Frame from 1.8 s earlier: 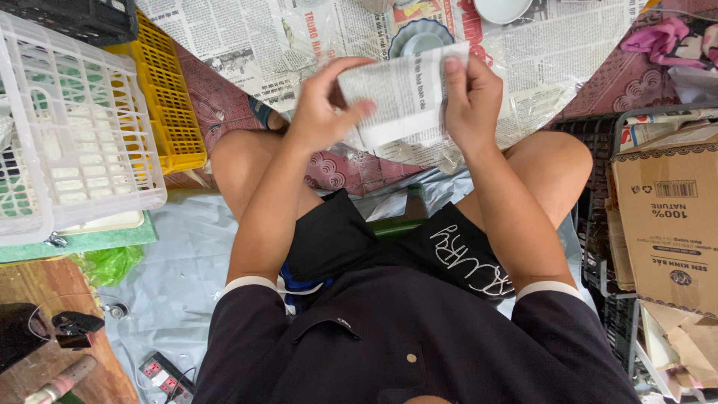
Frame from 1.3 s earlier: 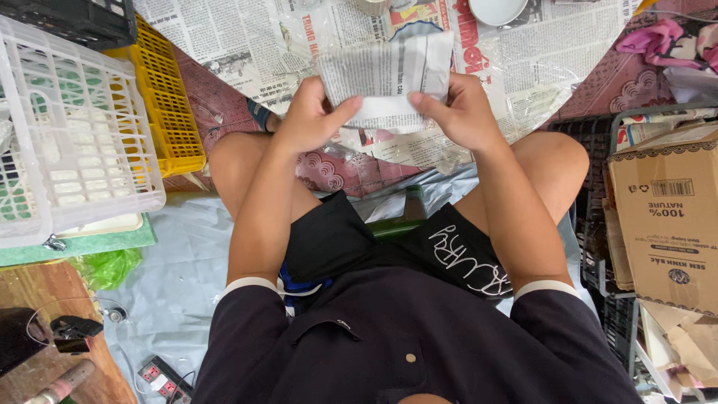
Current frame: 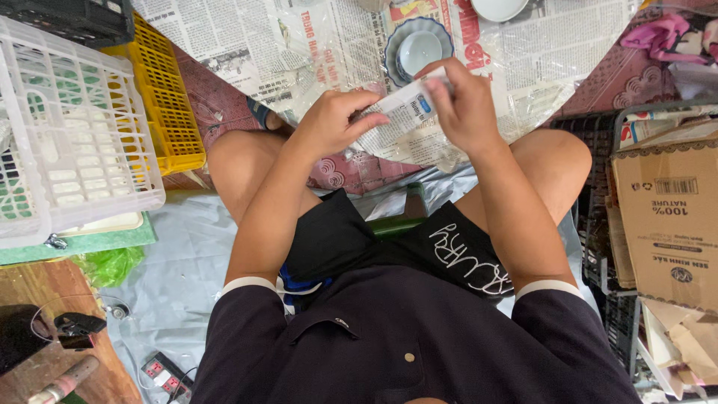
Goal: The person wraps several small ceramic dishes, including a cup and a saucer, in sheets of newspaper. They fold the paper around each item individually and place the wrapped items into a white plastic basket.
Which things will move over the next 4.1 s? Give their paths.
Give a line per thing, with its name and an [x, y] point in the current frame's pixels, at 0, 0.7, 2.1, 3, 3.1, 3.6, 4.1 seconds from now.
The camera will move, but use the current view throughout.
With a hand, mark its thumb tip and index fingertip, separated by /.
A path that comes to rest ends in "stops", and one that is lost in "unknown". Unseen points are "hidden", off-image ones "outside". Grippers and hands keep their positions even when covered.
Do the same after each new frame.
newspaper sheet with blue lettering: [406, 107] [399, 124] [388, 104] [390, 107] [390, 107] [389, 118] [393, 98]
left hand: [386, 120]/[384, 104] [398, 114]/[388, 121] [365, 96]/[379, 90] [381, 92]/[385, 84] [381, 94]/[384, 87] [386, 101]/[382, 107] [388, 104]/[388, 115]
right hand: [429, 75]/[423, 73] [413, 87]/[413, 79] [400, 110]/[401, 96] [397, 100]/[395, 103] [398, 96]/[398, 103] [401, 91]/[404, 104] [405, 82]/[401, 94]

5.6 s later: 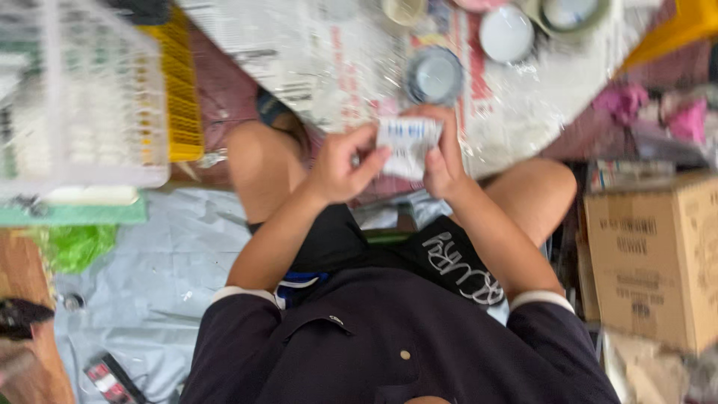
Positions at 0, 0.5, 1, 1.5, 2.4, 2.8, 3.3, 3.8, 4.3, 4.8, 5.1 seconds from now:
newspaper sheet with blue lettering: [407, 146] [217, 140] outside stops
newspaper sheet with colour photo: hidden outside outside outside outside outside outside [404, 45] [369, 53] [378, 46] [374, 51]
white saucer with colourful pattern: hidden hidden hidden hidden hidden hidden hidden hidden [401, 42] [424, 30] [431, 25]
left hand: [386, 155]/[381, 148] [143, 211]/[121, 213] [134, 151]/[68, 124] [352, 78]/[357, 43] [406, 56]/[423, 15] [404, 60]/[421, 26] [392, 48]/[395, 13] [364, 72]/[383, 69] [321, 65]/[345, 55] [352, 67]/[372, 60] [348, 71]/[372, 56]
right hand: [431, 153]/[419, 113] [292, 232]/[276, 195] [275, 235]/[258, 207] [369, 137]/[372, 103] outside outside outside [441, 58]/[458, 36] [430, 82]/[446, 60] [432, 83]/[439, 73] [434, 80]/[437, 68]

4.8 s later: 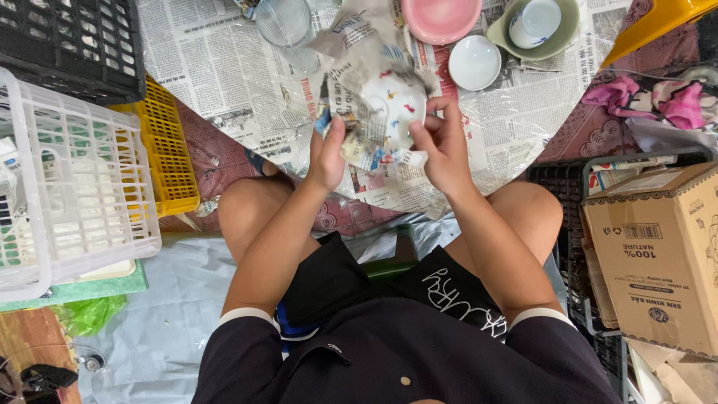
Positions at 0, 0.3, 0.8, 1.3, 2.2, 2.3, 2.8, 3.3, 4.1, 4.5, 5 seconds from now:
newspaper sheet with colour photo: [359, 101] [356, 108] [332, 81] [319, 74] [329, 82] [331, 82] [359, 122] [376, 152] [420, 143] [384, 133] [367, 116]
white saucer with colourful pattern: [393, 110] [395, 114] [449, 103] [446, 104] [414, 115] [414, 115] [406, 99] stops
crumpled newspaper piece: hidden hidden [303, 38] [283, 60] [229, 202] stops
left hand: [338, 119]/[356, 108] [334, 125]/[356, 105] [309, 109]/[321, 90] [291, 102]/[295, 80] [306, 103]/[317, 82] [308, 104]/[318, 81] [326, 131]/[345, 129] [359, 139]/[367, 119] [395, 170]/[378, 95] [334, 100]/[344, 99] [330, 97]/[334, 97]
right hand: [415, 125]/[421, 114] [416, 123]/[418, 112] [482, 110]/[482, 103] [471, 116]/[473, 110] [436, 120]/[440, 112] [435, 121]/[441, 111] [454, 124]/[455, 92] [394, 163]/[408, 113] [444, 107]/[437, 116] [448, 112]/[443, 109] [409, 136]/[435, 89]

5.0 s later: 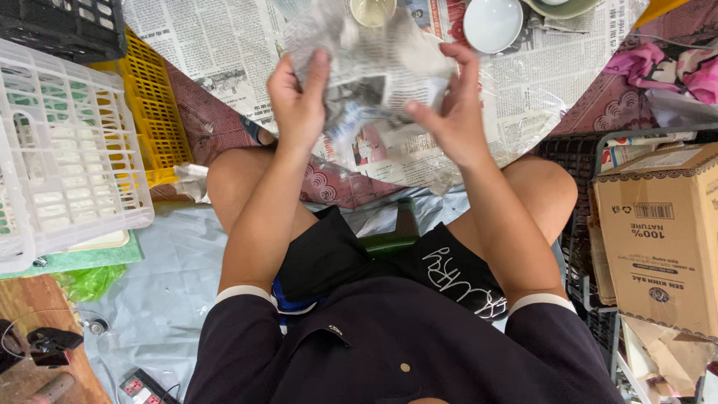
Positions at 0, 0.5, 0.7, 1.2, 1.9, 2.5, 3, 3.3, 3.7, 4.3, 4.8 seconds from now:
newspaper sheet with colour photo: [365, 81] [351, 93] [355, 115] [356, 154] [393, 111] [389, 126] [395, 126] [398, 118] [391, 121] [384, 127] [386, 124]
left hand: [324, 58]/[330, 59] [289, 53]/[290, 41] [311, 69]/[313, 48] [329, 96]/[339, 79] [338, 101]/[348, 94] [325, 112]/[341, 118] [359, 136]/[346, 112] [384, 122]/[380, 109] [367, 100]/[362, 96] [374, 103]/[371, 101] [370, 109]/[370, 108]
right hand: [412, 105]/[442, 51] [404, 138]/[401, 105] [402, 118]/[398, 87] [382, 135]/[372, 117] [442, 85]/[447, 80] [440, 86]/[442, 83] [428, 96]/[450, 65] [405, 112]/[422, 75] [427, 84]/[433, 84] [395, 115]/[409, 80] [409, 94]/[412, 99]

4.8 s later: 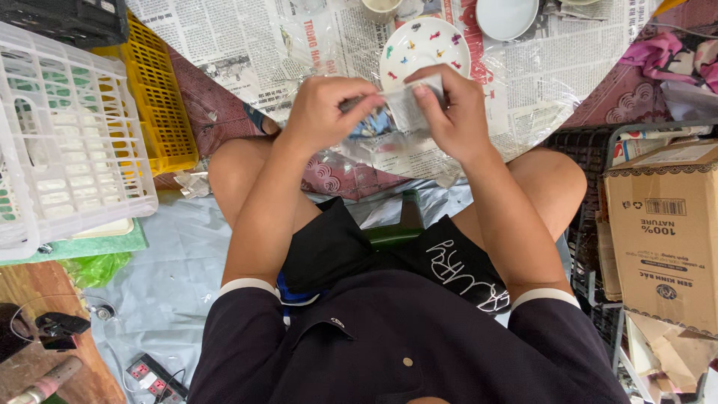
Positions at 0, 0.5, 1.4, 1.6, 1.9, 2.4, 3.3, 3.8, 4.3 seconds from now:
newspaper sheet with colour photo: [395, 114] [413, 103] [391, 114] [397, 77] [400, 72] [401, 79] [401, 127] [414, 119] [396, 76]
left hand: [379, 98]/[379, 97] [364, 91]/[363, 92] [376, 107]/[373, 92] [375, 82]/[372, 75] [377, 71]/[377, 69] [371, 80]/[372, 59] [393, 103]/[393, 97] [398, 110]/[397, 104] [378, 83]/[379, 59]
right hand: [420, 83]/[422, 88] [477, 50]/[466, 49] [424, 100]/[436, 83] [432, 82]/[452, 43] [412, 94]/[418, 59] [433, 72]/[433, 58] [418, 99]/[439, 44] [432, 80]/[444, 76] [422, 85]/[424, 76]

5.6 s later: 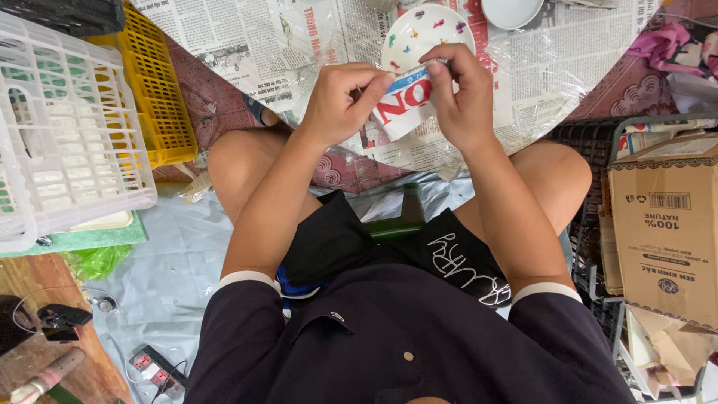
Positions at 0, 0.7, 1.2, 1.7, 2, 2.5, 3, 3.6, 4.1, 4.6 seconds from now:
newspaper sheet with colour photo: [404, 101] [326, 174] [112, 249] [17, 249] hidden hidden hidden outside hidden hidden
crumpled newspaper piece: [196, 187] [196, 187] [196, 187] [196, 187] [190, 183] [209, 171] [165, 160] [336, 62] [360, 149] [380, 71]
left hand: [391, 83]/[392, 81] [343, 134]/[349, 112] [140, 235]/[131, 237] [57, 228]/[18, 246] [201, 195]/[198, 188] [216, 172]/[207, 165] [165, 188]/[154, 184] [355, 106]/[367, 102] [355, 59]/[368, 32] [365, 48]/[357, 27]
right hand: [431, 62]/[427, 63] [396, 113]/[397, 108] [294, 210]/[276, 197] [224, 282]/[203, 277] [223, 266]/[203, 260] [226, 247]/[213, 241] [228, 243]/[209, 215] [385, 101]/[387, 49] [394, 124]/[386, 103] [444, 66]/[434, 47]

